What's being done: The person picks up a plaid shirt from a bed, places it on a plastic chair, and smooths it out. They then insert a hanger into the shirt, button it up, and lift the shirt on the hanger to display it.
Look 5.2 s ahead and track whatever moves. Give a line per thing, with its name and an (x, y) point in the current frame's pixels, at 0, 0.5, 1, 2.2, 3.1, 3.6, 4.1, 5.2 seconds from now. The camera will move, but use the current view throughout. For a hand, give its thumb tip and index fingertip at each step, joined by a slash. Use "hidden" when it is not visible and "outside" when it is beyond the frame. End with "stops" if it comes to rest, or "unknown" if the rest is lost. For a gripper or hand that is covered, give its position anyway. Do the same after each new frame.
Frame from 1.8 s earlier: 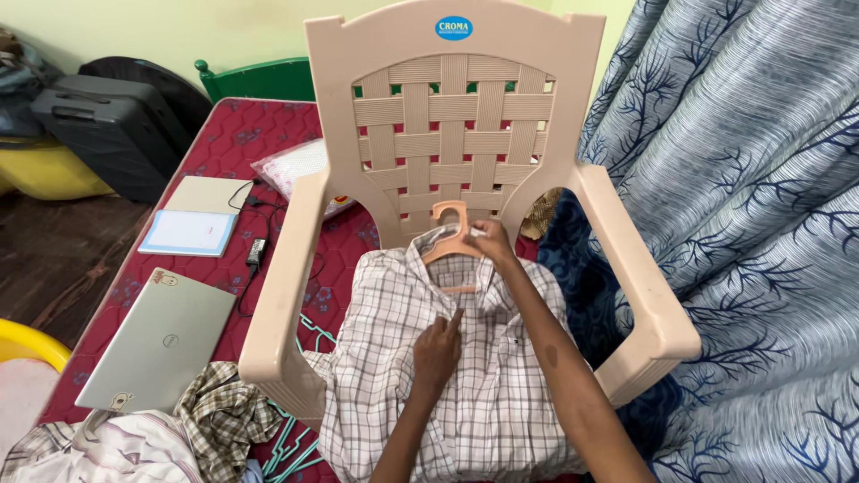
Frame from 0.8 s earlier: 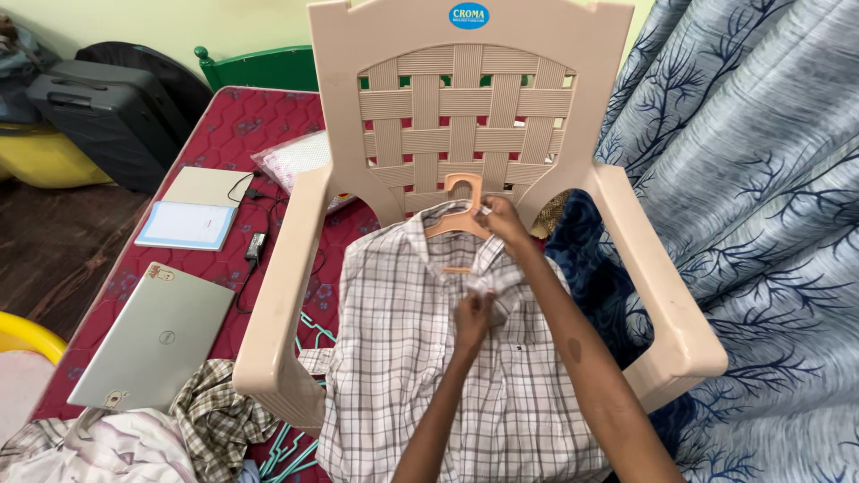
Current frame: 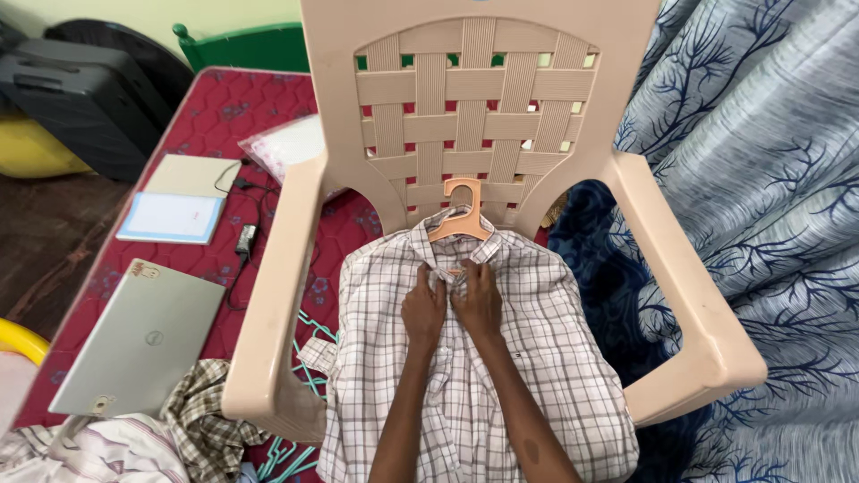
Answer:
left hand: (443, 280)/(428, 266) (455, 272)/(444, 259) (455, 263)/(443, 265) (440, 273)/(440, 269) (445, 267)/(446, 264) (442, 265)/(443, 262) (444, 265)/(441, 260) (429, 267)/(432, 265)
right hand: (453, 289)/(465, 263) (470, 275)/(475, 267) (465, 277)/(462, 279) (455, 277)/(454, 270) (454, 270)/(453, 265) (450, 273)/(446, 267) (453, 287)/(446, 269) (440, 272)/(443, 274)

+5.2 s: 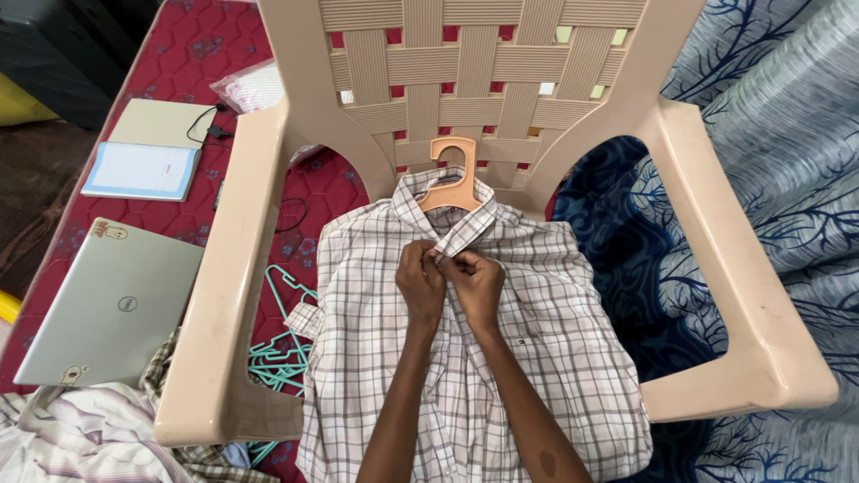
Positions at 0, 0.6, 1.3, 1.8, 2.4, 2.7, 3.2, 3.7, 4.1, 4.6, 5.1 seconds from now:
white plaid shirt: (463, 341) (463, 340) (462, 336) (462, 333) (462, 343) (467, 345) (465, 352) (464, 335) (472, 341) (469, 311) (465, 333)
orange plastic hanger: (458, 192) (458, 192) (458, 192) (458, 192) (458, 192) (458, 192) (458, 197) (489, 163) (477, 158) (487, 130) (464, 174)
left hand: (427, 249)/(431, 246) (441, 244)/(433, 234) (430, 242)/(435, 244) (437, 243)/(440, 236) (429, 254)/(431, 242) (444, 277)/(440, 265) (449, 277)/(442, 269) (485, 302)/(468, 289) (480, 297)/(467, 291) (468, 275)/(460, 269) (449, 276)/(442, 260)
right hand: (440, 256)/(443, 257) (443, 255)/(453, 256) (449, 258)/(446, 257) (448, 249)/(451, 254) (447, 289)/(467, 281) (454, 293)/(467, 290) (475, 182)/(493, 169) (499, 118)/(494, 125) (486, 111)/(490, 120) (500, 77)/(503, 72) (496, 143)/(530, 122)

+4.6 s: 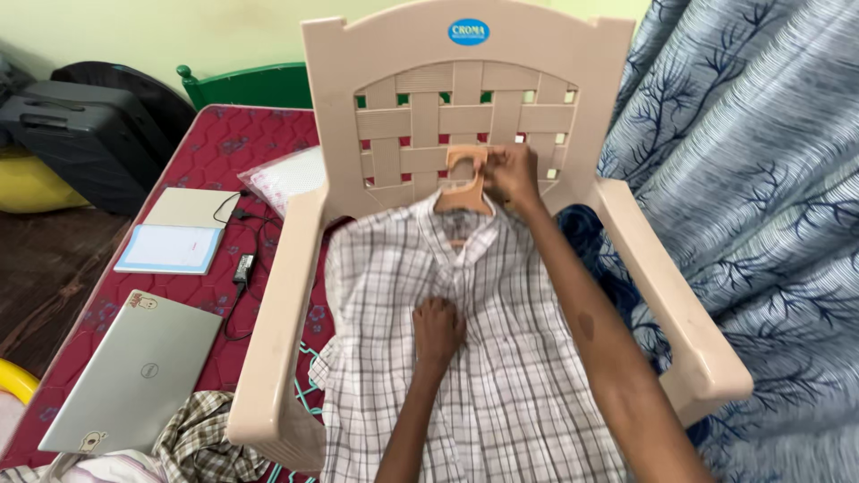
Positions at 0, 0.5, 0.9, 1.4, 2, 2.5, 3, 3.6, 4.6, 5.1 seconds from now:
white plaid shirt: (463, 342) (460, 363) (461, 365) (461, 363) (462, 362) (462, 362) (461, 362) (461, 363) (459, 373) (462, 388)
orange plastic hanger: (468, 197) (453, 235) stops
left hand: (461, 314)/(454, 310) (445, 314)/(438, 300) (437, 291)/(434, 289) (445, 305)/(444, 302) (446, 301)/(448, 294) (450, 299)/(444, 295) (445, 295)/(443, 300) (437, 296)/(440, 300) (437, 325)/(433, 311) (445, 354)/(443, 357)
right hand: (475, 160)/(477, 156) (475, 205)/(499, 189) (453, 306)/(466, 300) (467, 308)/(471, 309) (458, 303)/(457, 300) (455, 307)/(452, 304) (447, 309)/(452, 308) (445, 312)/(447, 308) (457, 344)/(467, 332) (473, 362)/(474, 362)

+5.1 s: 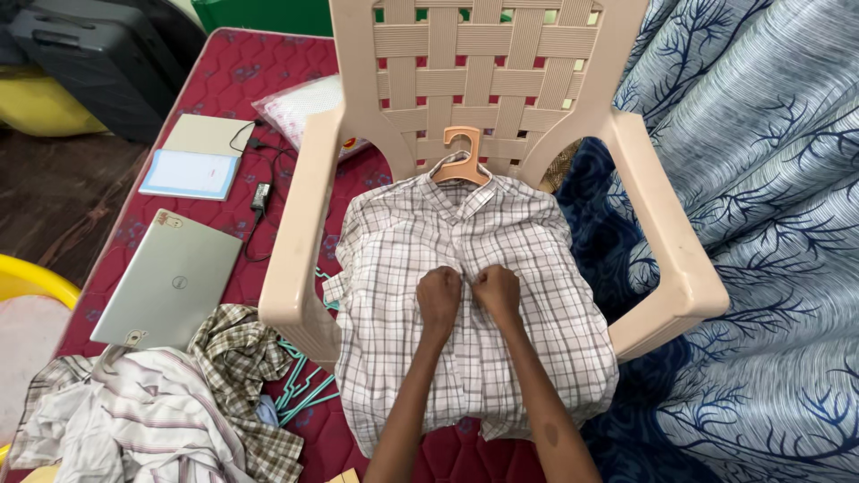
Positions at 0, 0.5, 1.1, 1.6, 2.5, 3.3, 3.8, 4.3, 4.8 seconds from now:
right hand: (478, 285)/(480, 285) (471, 282)/(472, 274) (468, 284)/(468, 278) (464, 286)/(467, 285) (458, 287)/(468, 284) (471, 286)/(469, 281) (469, 284)/(470, 279) (471, 287)/(466, 282) (464, 289)/(466, 285)

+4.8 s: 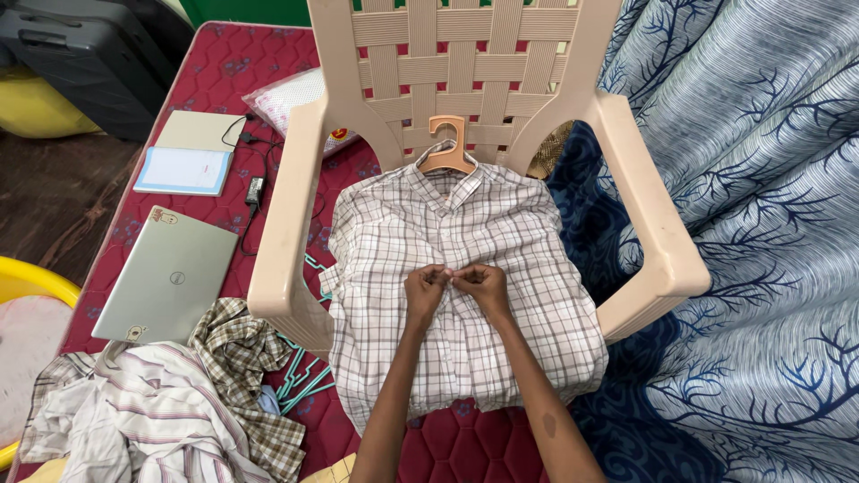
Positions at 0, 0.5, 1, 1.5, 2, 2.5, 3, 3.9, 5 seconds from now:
left hand: (450, 269)/(449, 271) (448, 271)/(447, 270) (379, 254)/(378, 242) (362, 228)/(355, 233) (398, 225)/(363, 187) (435, 249)/(428, 234) (443, 255)/(440, 245) (456, 256)/(454, 255) (455, 257)/(453, 255)
right hand: (453, 279)/(455, 275) (459, 275)/(456, 276) (519, 249)/(528, 245) (554, 213)/(560, 217) (533, 202)/(553, 173) (462, 244)/(477, 233) (453, 254)/(464, 248) (469, 253)/(467, 252) (465, 256)/(465, 251)

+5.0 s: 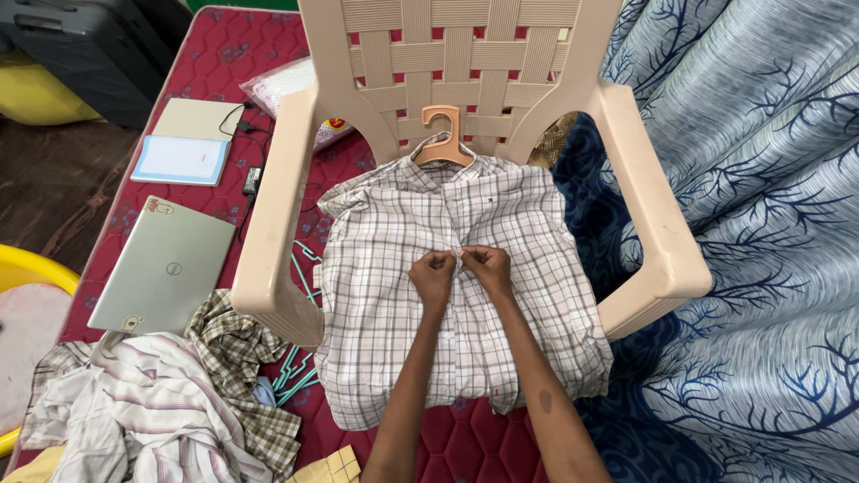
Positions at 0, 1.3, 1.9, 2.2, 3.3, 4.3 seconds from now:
left hand: (452, 254)/(450, 252) (447, 251)/(444, 256) (416, 272)/(420, 255) (428, 289)/(412, 260) (433, 239)/(427, 233) (436, 250)/(431, 253)
right hand: (462, 252)/(462, 248) (454, 260)/(456, 256) (491, 262)/(490, 250) (485, 290)/(497, 260) (463, 255)/(475, 239) (471, 257)/(475, 254)

